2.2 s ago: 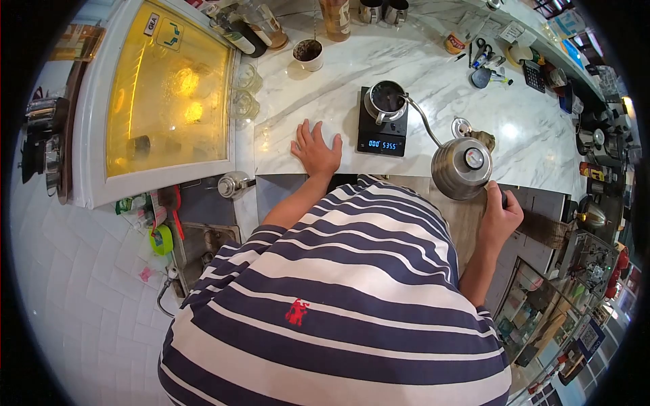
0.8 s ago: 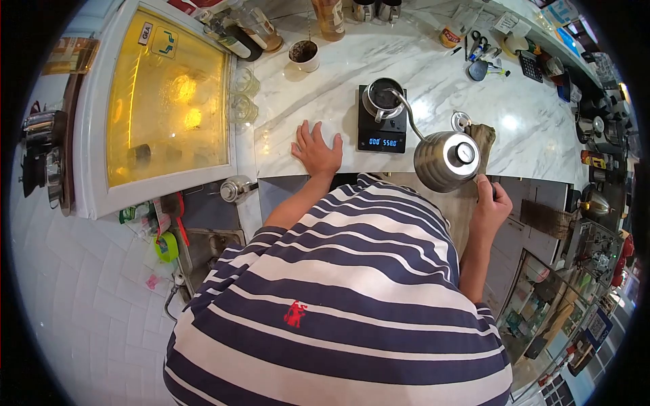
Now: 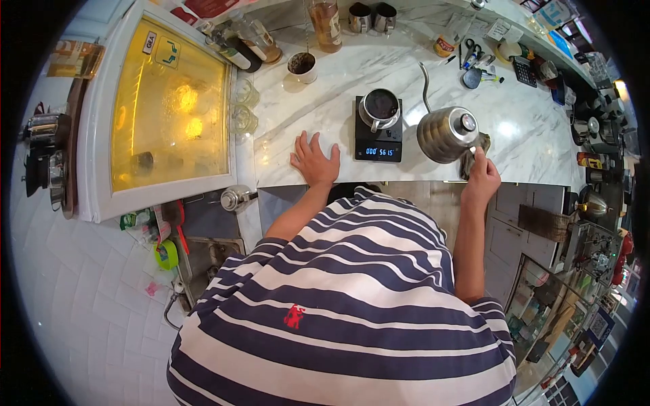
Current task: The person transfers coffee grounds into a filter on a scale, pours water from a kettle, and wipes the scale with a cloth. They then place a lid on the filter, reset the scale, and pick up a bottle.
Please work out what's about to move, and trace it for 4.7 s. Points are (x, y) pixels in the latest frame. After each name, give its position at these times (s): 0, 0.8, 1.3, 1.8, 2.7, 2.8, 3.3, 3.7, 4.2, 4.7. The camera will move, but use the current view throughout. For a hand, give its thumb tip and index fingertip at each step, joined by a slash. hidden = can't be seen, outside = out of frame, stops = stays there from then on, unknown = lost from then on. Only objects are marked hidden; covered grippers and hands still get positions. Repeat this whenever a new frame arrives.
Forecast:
steel gooseneck kettle: (448, 134) (427, 90) stops
round metal filter lid: (454, 129) (454, 129) (454, 129) (454, 129) (454, 129) (450, 176) (445, 163) (398, 112) (381, 104) (382, 104)
right hand: (478, 148)/(473, 161) (452, 96)/(446, 106) (446, 100)/(441, 110) (445, 137)/(458, 115) (433, 183)/(432, 188) (428, 180)/(423, 185) (436, 172)/(428, 173) (411, 124)/(402, 131) (400, 115)/(397, 125) (414, 121)/(411, 127)

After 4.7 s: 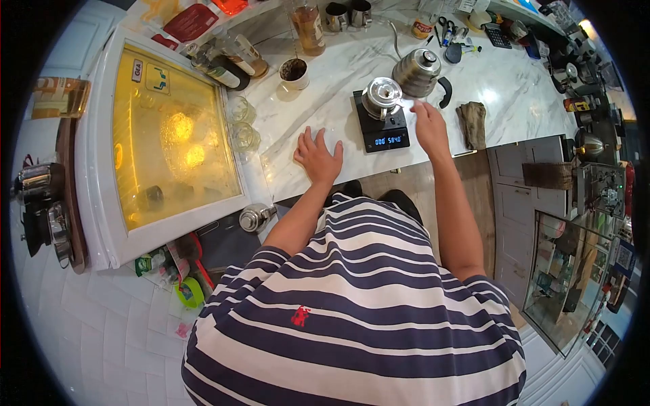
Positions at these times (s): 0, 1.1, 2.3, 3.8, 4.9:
brown cleaning cloth: (471, 124) (419, 129) (412, 113) (408, 113) (448, 85)
right hand: (417, 103)/(414, 109) (419, 151)/(413, 124) (397, 125)/(407, 110) (396, 123)/(410, 111) (452, 96)/(451, 80)

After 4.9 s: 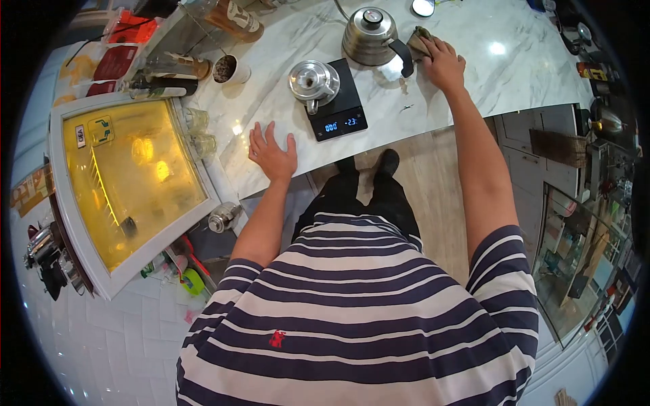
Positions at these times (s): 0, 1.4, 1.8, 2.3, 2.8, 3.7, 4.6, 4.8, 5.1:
brown cleaning cloth: (420, 44) (397, 141) (436, 58) (406, 88) (402, 149) (241, 248) (243, 243) stops
right hand: (427, 57)/(423, 38) (413, 155)/(398, 139) (444, 54)/(441, 42) (417, 103)/(410, 85) (411, 155)/(403, 144) (250, 254)/(238, 250) (320, 138)/(320, 122) (326, 89)/(337, 79) (330, 90)/(336, 99)

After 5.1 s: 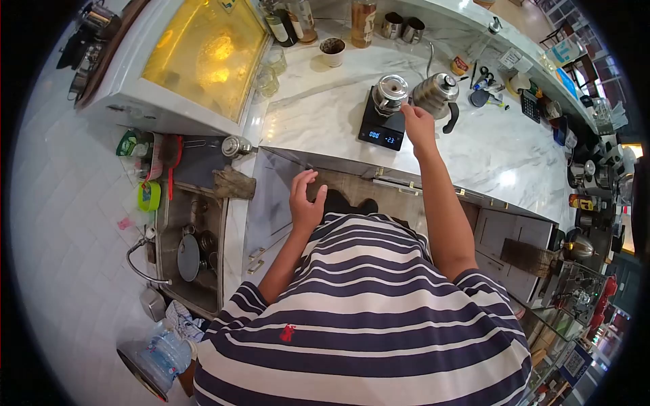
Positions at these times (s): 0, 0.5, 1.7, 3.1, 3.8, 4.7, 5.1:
round metal filter lid: (393, 88) (393, 86) (309, 158) (177, 250) stops
brown cleaning cloth: (235, 184) (235, 184) (235, 184) (222, 183) (239, 224) (230, 222) (234, 210)
left hand: (324, 189)/(316, 175) (327, 167)/(322, 153) (293, 214)/(286, 204) (245, 240)/(217, 234) stops
right hand: (402, 103)/(398, 113) (402, 103)/(397, 108) (330, 173)/(327, 178) (224, 193)/(215, 179) (244, 237)/(229, 232) (230, 234)/(225, 228) (232, 224)/(227, 216)

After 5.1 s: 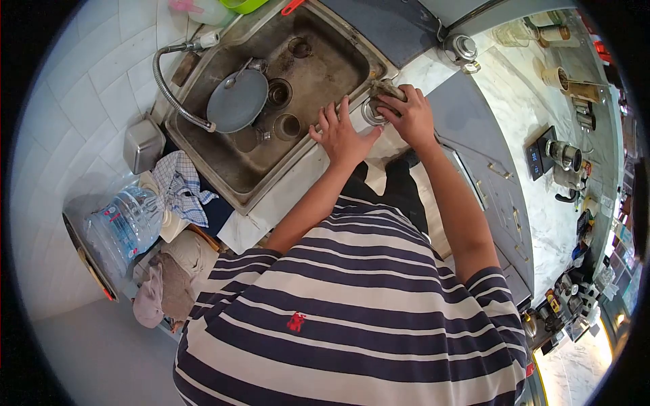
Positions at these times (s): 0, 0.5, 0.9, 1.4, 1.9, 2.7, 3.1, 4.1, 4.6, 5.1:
round metal filter lid: (373, 112) (373, 112) (373, 112) (373, 112) (373, 112) (373, 112) (373, 112) (392, 109) (400, 121) (513, 172)
brown cleaning cloth: (386, 93) (394, 108) (395, 106) (384, 84) (401, 86) (411, 79) (417, 82) (405, 43) stops
left hand: (377, 131)/(346, 99) (377, 130)/(345, 98) (376, 129)/(345, 98) (377, 129)/(346, 98) (377, 130)/(345, 98) (377, 128)/(345, 98) (378, 129)/(345, 98) (350, 121)/(314, 97) (355, 133)/(321, 102) (404, 142)/(392, 105)
right hand: (382, 111)/(383, 97) (390, 127)/(393, 113) (391, 122)/(394, 110) (384, 102)/(385, 90) (395, 97)/(398, 86) (403, 94)/(409, 83) (408, 93)/(417, 81) (384, 123)/(388, 129) (398, 131)/(394, 136) (497, 177)/(488, 175)

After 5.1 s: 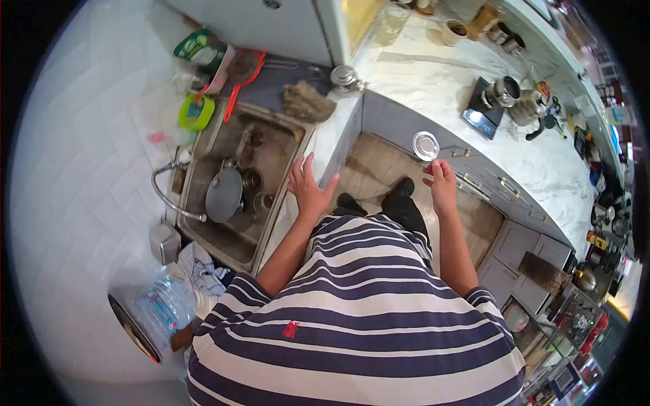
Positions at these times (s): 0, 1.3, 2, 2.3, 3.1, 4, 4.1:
round metal filter lid: (426, 146) (501, 156) stops
long metal bar spoon: hidden hidden hidden hidden (466, 21) (558, 111) (557, 117)
left hand: (336, 177)/(311, 154) (452, 111)/(446, 82) (446, 97)/(440, 71) (443, 78)/(435, 56) (436, 64)/(428, 46) (443, 81)/(436, 62) (444, 82)/(437, 63)
right hand: (435, 160)/(427, 163) (499, 166)/(493, 167) (533, 140)/(526, 140) (514, 40)/(511, 41) (468, 19)/(467, 22) (556, 105)/(548, 97) (555, 110)/(549, 103)

